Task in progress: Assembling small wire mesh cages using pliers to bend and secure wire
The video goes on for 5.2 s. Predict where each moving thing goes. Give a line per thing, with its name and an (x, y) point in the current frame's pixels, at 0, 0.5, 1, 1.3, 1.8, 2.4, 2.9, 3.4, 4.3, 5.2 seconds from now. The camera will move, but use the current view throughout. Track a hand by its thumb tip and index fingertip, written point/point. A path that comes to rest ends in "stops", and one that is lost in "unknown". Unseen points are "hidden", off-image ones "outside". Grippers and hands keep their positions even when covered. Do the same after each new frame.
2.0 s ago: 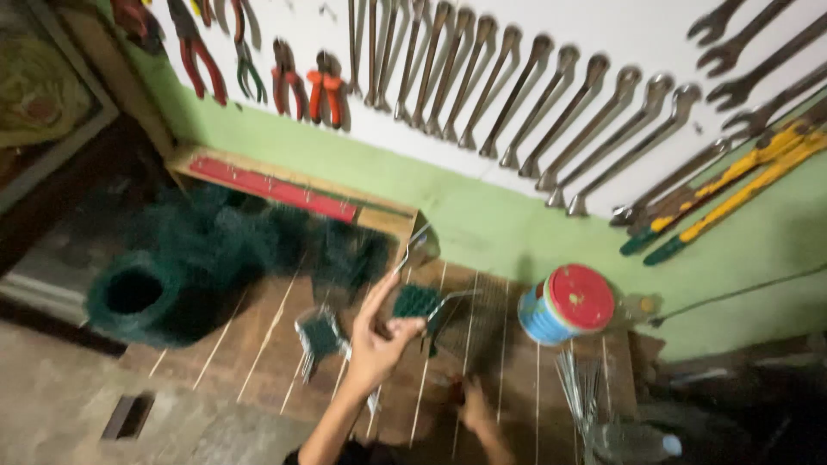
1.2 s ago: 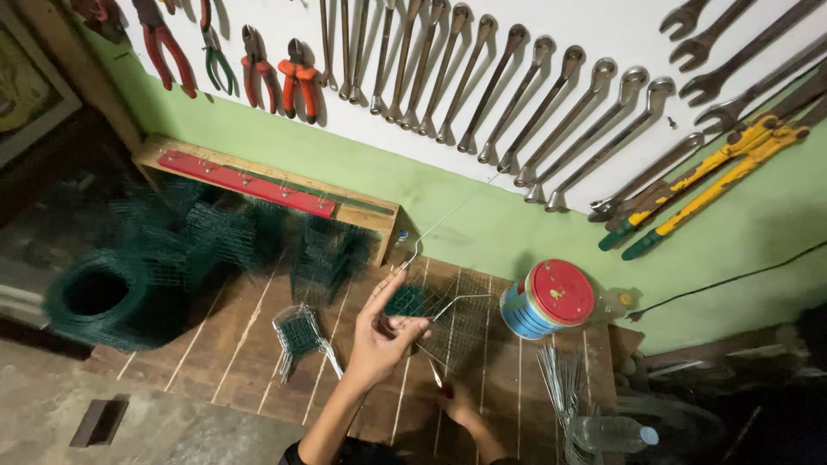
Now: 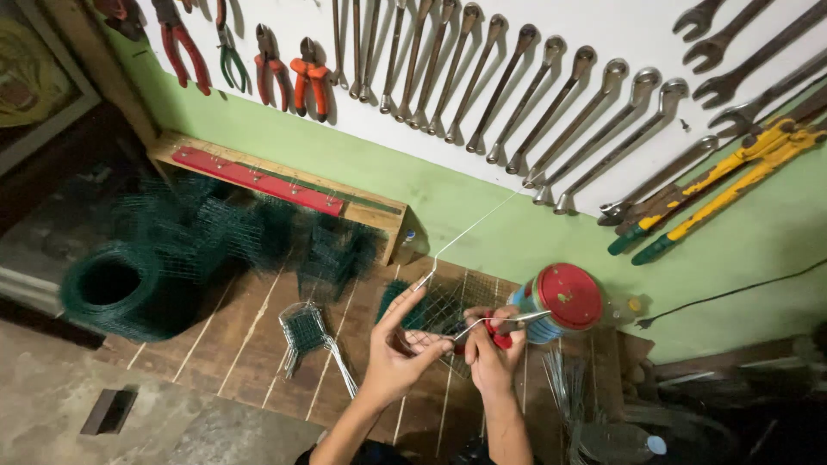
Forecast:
bent wire frame with mesh panel: (442, 310) (431, 303) (406, 283) (397, 283) (389, 286) (387, 295) (402, 307) (389, 282) (384, 292) (384, 290)
red-handled needle-nose pliers: (508, 325) (496, 317) (449, 313) (438, 309) (431, 311) (429, 307) (438, 302) (427, 299) (420, 296) (415, 296)
left hand: (442, 344)/(422, 288) (428, 334)/(413, 278) (400, 310)/(386, 258) (391, 312)/(378, 260) (383, 315)/(376, 260) (381, 326)/(380, 267) (380, 330)/(399, 285) (380, 305)/(366, 276) (378, 302)/(364, 284) (377, 305)/(363, 283)
right hand: (475, 323)/(497, 320) (467, 316)/(489, 310) (454, 310)/(447, 301) (436, 307)/(439, 293) (425, 304)/(430, 296) (418, 313)/(429, 299) (422, 322)/(434, 297) (422, 304)/(421, 298) (419, 298)/(424, 282) (413, 300)/(414, 287)

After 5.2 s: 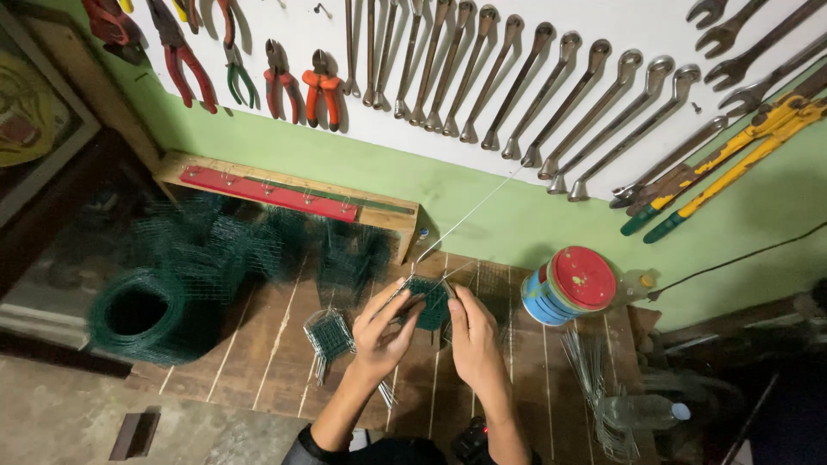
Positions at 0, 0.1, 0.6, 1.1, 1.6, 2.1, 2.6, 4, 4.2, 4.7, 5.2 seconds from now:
bent wire frame with mesh panel: (424, 293) (421, 293) (416, 292) (418, 296) (418, 298) (416, 303) (414, 306) (425, 313) (426, 310) (418, 302) (415, 286)
red-handled needle-nose pliers: (454, 296) (451, 295) (462, 306) (465, 310) (467, 313) (467, 322) (466, 325) (468, 333) (470, 328) (463, 320) (469, 309)
left hand: (417, 308)/(406, 289) (418, 310)/(405, 285) (418, 319)/(396, 267) (418, 321)/(398, 276) (416, 324)/(396, 287) (419, 331)/(396, 281) (420, 335)/(399, 281) (424, 346)/(416, 281) (423, 343)/(416, 279) (417, 335)/(411, 272) (417, 318)/(399, 262)
right hand: (454, 300)/(451, 287) (455, 302)/(451, 289) (465, 311)/(459, 289) (470, 317)/(462, 295) (469, 321)/(465, 295) (469, 326)/(461, 304) (467, 330)/(459, 309) (470, 335)/(468, 317) (469, 330)/(467, 315) (461, 324)/(458, 313) (456, 309)/(461, 293)

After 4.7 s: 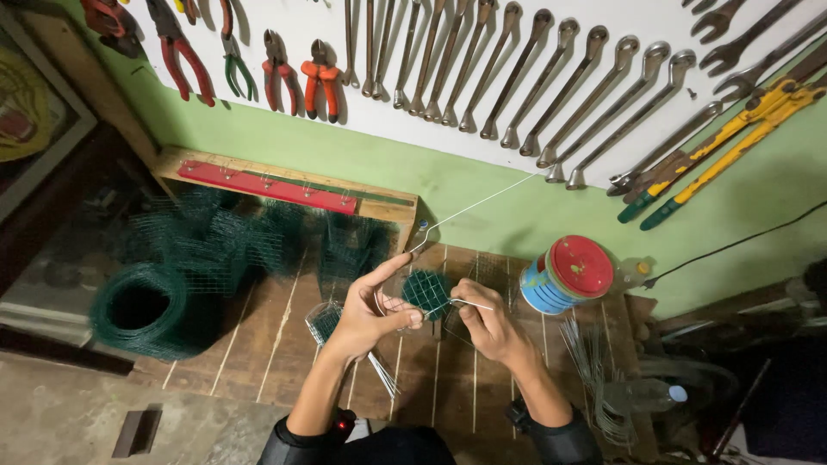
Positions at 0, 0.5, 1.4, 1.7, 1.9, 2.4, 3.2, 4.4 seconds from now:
bent wire frame with mesh panel: (417, 285) (413, 270) (438, 274) (446, 276) (453, 273) (472, 275) (474, 266) (479, 281)
red-handled needle-nose pliers: (461, 302) (467, 292) (492, 297) (497, 295) (502, 289) (524, 263) (541, 276) (539, 282)
left hand: (416, 317)/(410, 256) (416, 301)/(398, 246) (449, 297)/(416, 257) (459, 297)/(424, 257) (466, 294)/(431, 254) (450, 279)/(431, 245) (448, 280)/(426, 249) (459, 295)/(446, 269)
right hand: (460, 306)/(456, 297) (455, 292)/(458, 277) (472, 275)/(477, 267) (476, 277)/(482, 270) (482, 273)/(487, 268) (505, 260)/(505, 250) (512, 275)/(522, 261) (517, 278)/(517, 267)

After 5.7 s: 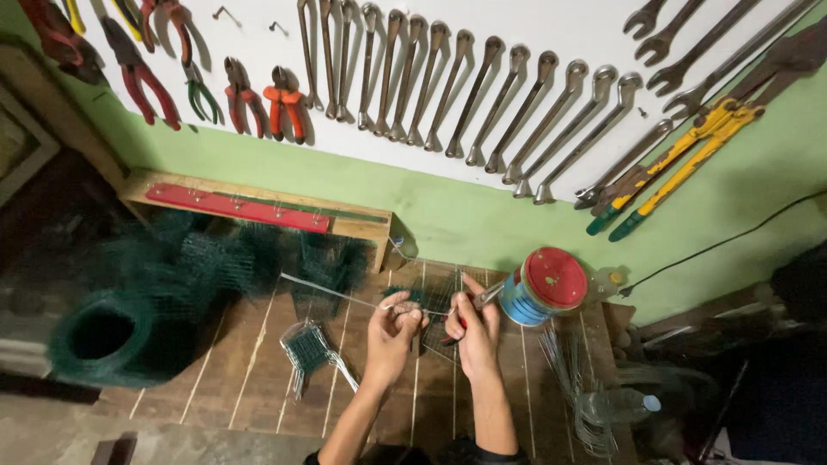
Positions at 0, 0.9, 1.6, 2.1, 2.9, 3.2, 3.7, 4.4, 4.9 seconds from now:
bent wire frame with mesh panel: (437, 302) (438, 302) (420, 300) (423, 299) (417, 291) (421, 293) (424, 301) (428, 299) (430, 306)
red-handled needle-nose pliers: (477, 304) (481, 305) (459, 316) (460, 318) (468, 320) (471, 321) (479, 301) (480, 306) (480, 312)
right hand: (463, 298)/(464, 277) (461, 300)/(472, 275) (439, 318)/(458, 280) (441, 315)/(458, 282) (446, 314)/(446, 301) (451, 311)/(453, 306) (459, 293)/(458, 276) (461, 293)/(462, 279) (461, 298)/(456, 298)

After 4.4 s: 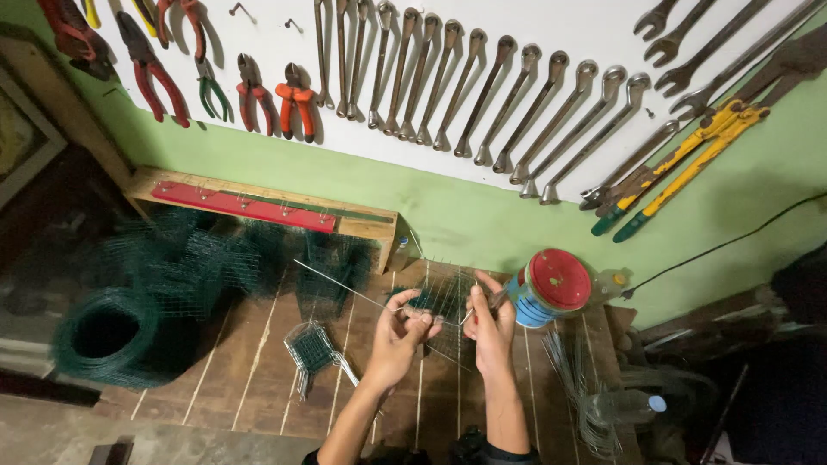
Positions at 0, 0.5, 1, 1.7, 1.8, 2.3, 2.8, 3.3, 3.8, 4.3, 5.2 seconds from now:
bent wire frame with mesh panel: (442, 296) (444, 302) (443, 302) (435, 292) (434, 292) (439, 295) (455, 304) (462, 294) (464, 286) stops
red-handled needle-nose pliers: (494, 302) (494, 308) (493, 309) (482, 319) (482, 320) (482, 319) (510, 306) (517, 295) (508, 327) (513, 314) (504, 322)
left hand: (426, 319)/(418, 293) (430, 322)/(420, 297) (429, 321)/(419, 300) (418, 313)/(407, 289) (417, 313)/(406, 289) (421, 316)/(410, 291) (441, 322)/(431, 299) (444, 310)/(436, 290) (451, 306)/(440, 287) stops
right hand: (475, 289)/(475, 275) (475, 294)/(470, 294) (473, 294)/(469, 290) (458, 315)/(466, 294) (463, 315)/(464, 296) (463, 313)/(472, 291) (492, 296)/(488, 290) (502, 289)/(499, 276) (484, 313)/(486, 306) (491, 310)/(499, 287) (483, 315)/(486, 303)

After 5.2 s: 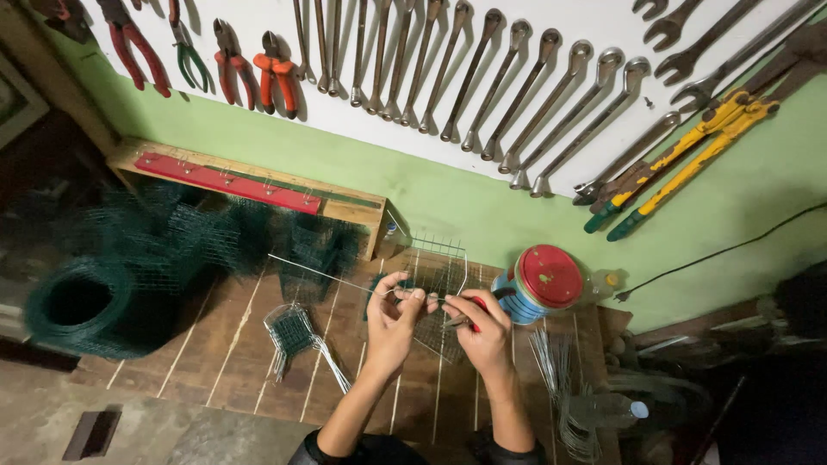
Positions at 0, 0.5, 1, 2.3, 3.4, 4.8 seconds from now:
bent wire frame with mesh panel: (433, 270) (435, 271) (434, 273) (395, 270) (378, 261) (396, 272)
red-handled needle-nose pliers: (470, 315) (475, 314) (472, 315) (426, 310) (395, 299) (441, 290)
left hand: (419, 294)/(409, 276) (421, 296)/(412, 276) (418, 298)/(407, 279) (390, 297)/(372, 274) (386, 287)/(372, 270) (397, 298)/(386, 281)
right hand: (449, 306)/(452, 294) (457, 303)/(455, 300) (450, 308)/(451, 307) (413, 296)/(411, 294) (402, 291)/(399, 290) (418, 305)/(433, 281)

